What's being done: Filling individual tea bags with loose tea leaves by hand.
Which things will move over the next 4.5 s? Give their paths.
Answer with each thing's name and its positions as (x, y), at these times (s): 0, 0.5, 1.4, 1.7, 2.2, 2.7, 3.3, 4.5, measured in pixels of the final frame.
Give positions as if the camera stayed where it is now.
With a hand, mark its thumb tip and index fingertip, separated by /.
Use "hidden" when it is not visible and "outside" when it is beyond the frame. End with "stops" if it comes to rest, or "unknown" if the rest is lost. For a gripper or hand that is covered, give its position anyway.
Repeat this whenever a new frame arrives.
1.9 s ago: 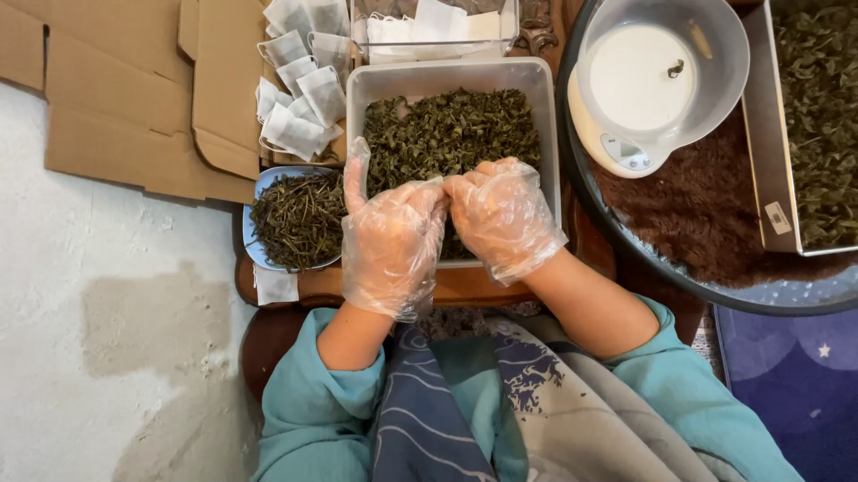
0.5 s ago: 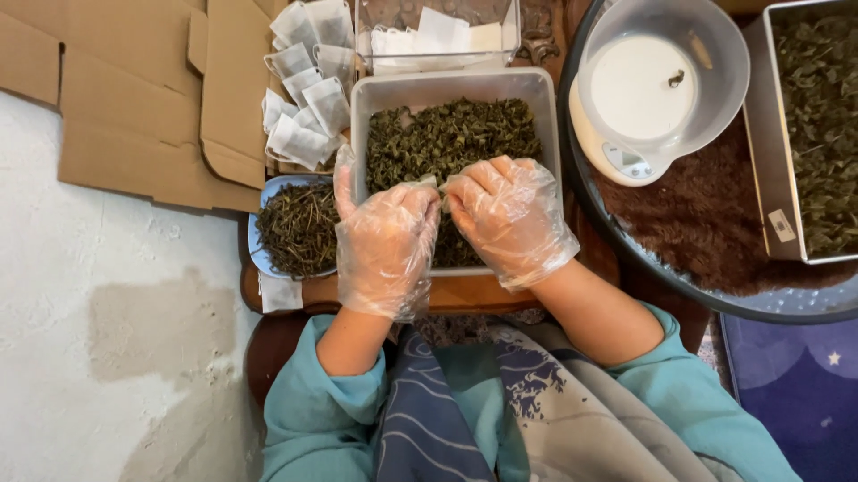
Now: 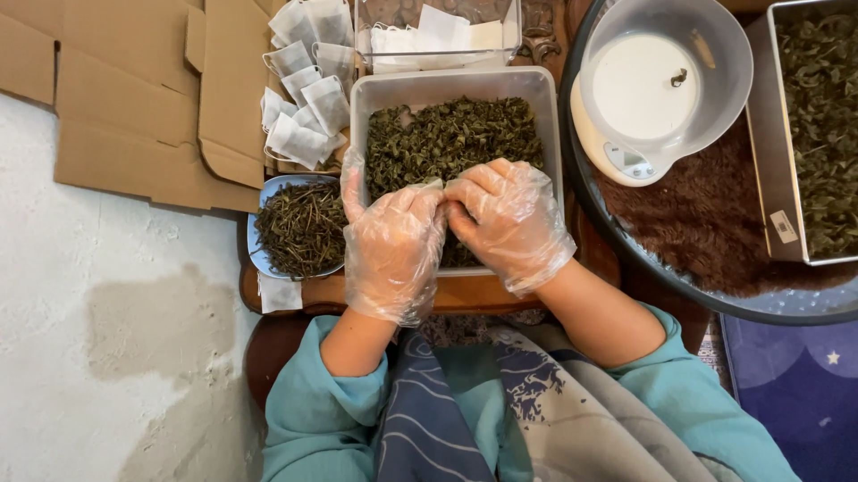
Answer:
left hand: (445, 193)/(443, 201) (444, 199)/(448, 200) (439, 197)/(443, 204) (349, 157)/(345, 163) (308, 190)/(309, 205) (425, 202)/(416, 197) (422, 197)/(421, 207) (439, 201)/(436, 204)
right hand: (449, 193)/(449, 199) (453, 201)/(451, 203) (447, 205)/(448, 215) (450, 204)/(447, 211) (467, 181)/(476, 174) (451, 201)/(458, 181) (447, 208)/(451, 187) (448, 210)/(450, 200)

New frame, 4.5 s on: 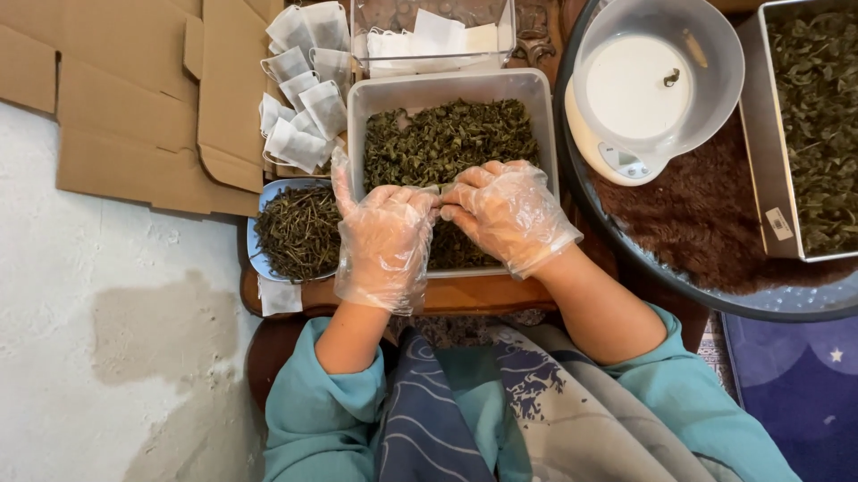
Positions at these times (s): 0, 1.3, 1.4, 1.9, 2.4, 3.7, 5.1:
thin tea stem: (440, 199) (434, 198) (434, 200) (414, 196) hidden hidden hidden
left hand: (435, 203)/(433, 206) (427, 201)/(424, 200) (435, 203)/(431, 202) (407, 195)/(403, 190) (303, 227)/(299, 210) (390, 190)/(389, 199) (433, 211)/(434, 195)
right hand: (445, 212)/(447, 202) (444, 206)/(444, 193) (438, 215)/(440, 191) (445, 210)/(451, 205) (445, 207)/(450, 201) (444, 212)/(446, 202) (442, 213)/(438, 186)

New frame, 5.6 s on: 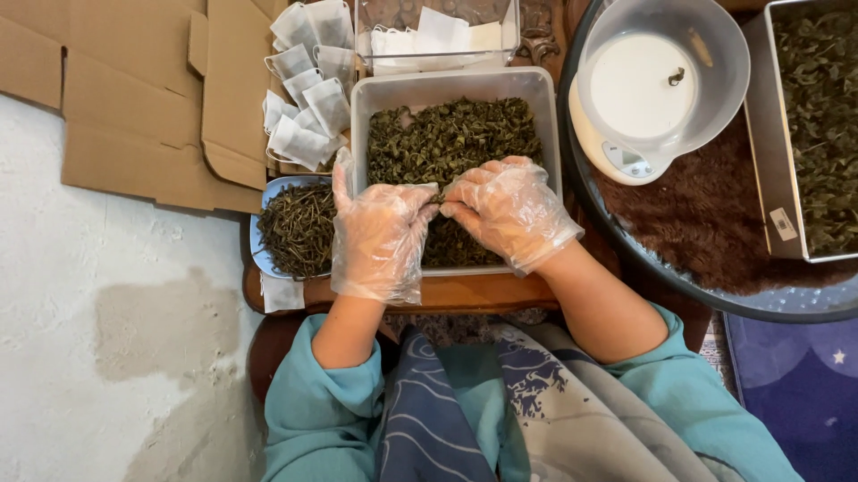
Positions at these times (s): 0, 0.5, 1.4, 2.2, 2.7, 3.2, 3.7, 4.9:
left hand: (435, 209)/(434, 194) (436, 208)/(431, 207) (447, 207)/(435, 204) (431, 200)/(427, 199) (295, 224)/(301, 212) (336, 208)/(331, 193) (396, 199)/(391, 195) (424, 225)/(403, 187)
right hand: (448, 212)/(455, 203) (441, 212)/(446, 201) (451, 208)/(450, 197) (450, 211)/(455, 200) (447, 208)/(454, 198) (481, 174)/(483, 138) (471, 184)/(467, 177) (462, 197)/(456, 153)

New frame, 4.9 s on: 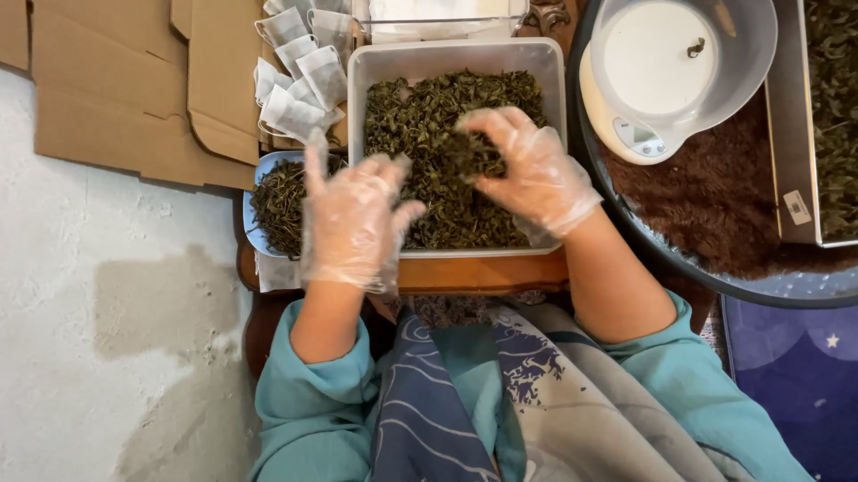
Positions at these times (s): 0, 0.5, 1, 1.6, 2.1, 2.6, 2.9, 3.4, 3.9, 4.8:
left hand: (425, 205)/(403, 166) (403, 170)/(397, 167) (394, 158)/(389, 159) (404, 166)/(390, 163) (410, 162)/(391, 165) (399, 157)/(387, 157) (387, 145)/(376, 152) (431, 188)/(412, 169) (421, 205)/(425, 189) (432, 177)/(429, 166)
right hand: (466, 176)/(460, 129) (479, 148)/(473, 144) (499, 174)/(490, 158) (437, 186)/(438, 114) (442, 213)/(426, 150) (458, 181)/(435, 135) (464, 156)/(443, 121) (452, 179)/(461, 158) (445, 224)/(440, 159) (461, 179)/(444, 152)

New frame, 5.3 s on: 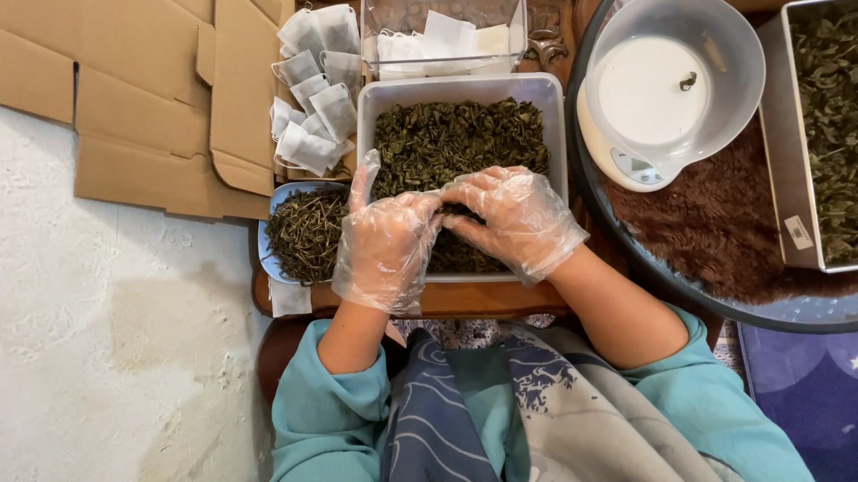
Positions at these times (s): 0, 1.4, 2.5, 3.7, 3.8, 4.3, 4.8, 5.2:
left hand: (440, 214)/(446, 194) (446, 212)/(443, 207) (436, 203)/(437, 198) (440, 208)/(442, 195) (439, 207)/(441, 198) (436, 201)/(437, 196) (447, 210)/(443, 203) (440, 235)/(443, 217)
right hand: (444, 221)/(441, 196) (456, 208)/(440, 183) (460, 200)/(450, 190) (459, 197)/(447, 189) (461, 196)/(449, 188) (472, 190)/(450, 165) (466, 191)/(458, 183) (459, 206)/(457, 194)

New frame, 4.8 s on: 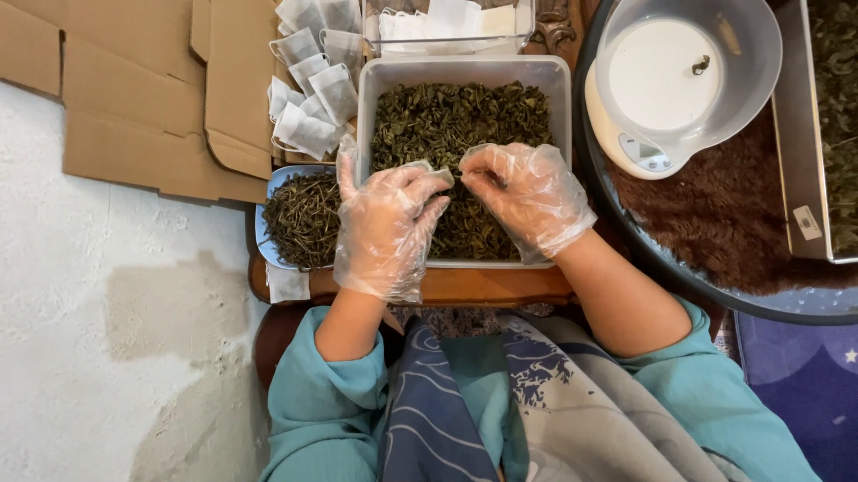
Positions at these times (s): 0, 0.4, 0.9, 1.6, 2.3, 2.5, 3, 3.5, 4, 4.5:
left hand: (450, 196)/(446, 189) (441, 222)/(444, 204) (442, 214)/(440, 201) (447, 203)/(440, 199) (451, 206)/(443, 201) (453, 201)/(446, 195) (446, 202)/(452, 188) (448, 196)/(447, 191) (453, 200)/(454, 189) (444, 198)/(448, 190)
right hand: (469, 177)/(462, 169) (461, 192)/(459, 181) (476, 177)/(472, 173) (466, 212)/(469, 199) (467, 211)/(473, 205) (461, 207)/(467, 201) (463, 192)/(457, 189) (454, 200)/(446, 181) (458, 203)/(460, 197) (450, 197)/(445, 186)

